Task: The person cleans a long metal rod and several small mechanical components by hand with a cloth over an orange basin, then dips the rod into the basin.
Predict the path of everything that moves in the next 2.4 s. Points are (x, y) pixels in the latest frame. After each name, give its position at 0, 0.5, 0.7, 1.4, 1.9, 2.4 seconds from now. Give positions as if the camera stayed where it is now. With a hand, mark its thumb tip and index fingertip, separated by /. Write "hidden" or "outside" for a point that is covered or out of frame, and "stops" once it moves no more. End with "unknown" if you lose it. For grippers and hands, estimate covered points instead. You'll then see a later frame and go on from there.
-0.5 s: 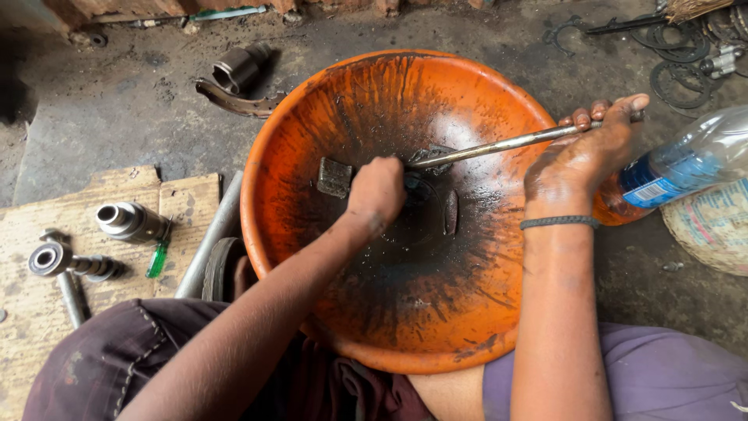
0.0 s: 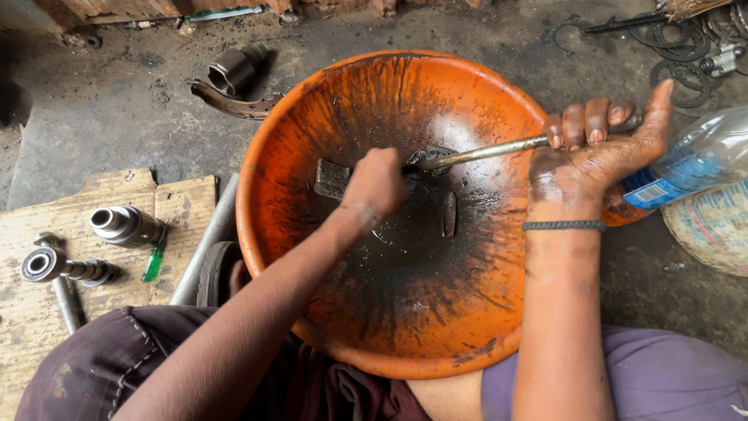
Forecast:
long metal rod: (518, 145) (518, 142) (514, 147) (508, 147) (498, 145) (506, 149)
small dark cleaning cloth: (410, 180) (426, 173) (414, 168) (402, 172) (380, 178) (393, 172)
left hand: (398, 179)/(398, 173) (419, 180)/(422, 168) (407, 173)/(411, 170) (399, 172)/(407, 163) (380, 180)/(385, 168) (392, 179)/(396, 172)
right hand: (680, 97)/(620, 130) (661, 88)/(603, 131) (662, 94)/(612, 131) (653, 91)/(607, 130) (640, 82)/(600, 126) (642, 92)/(608, 131)

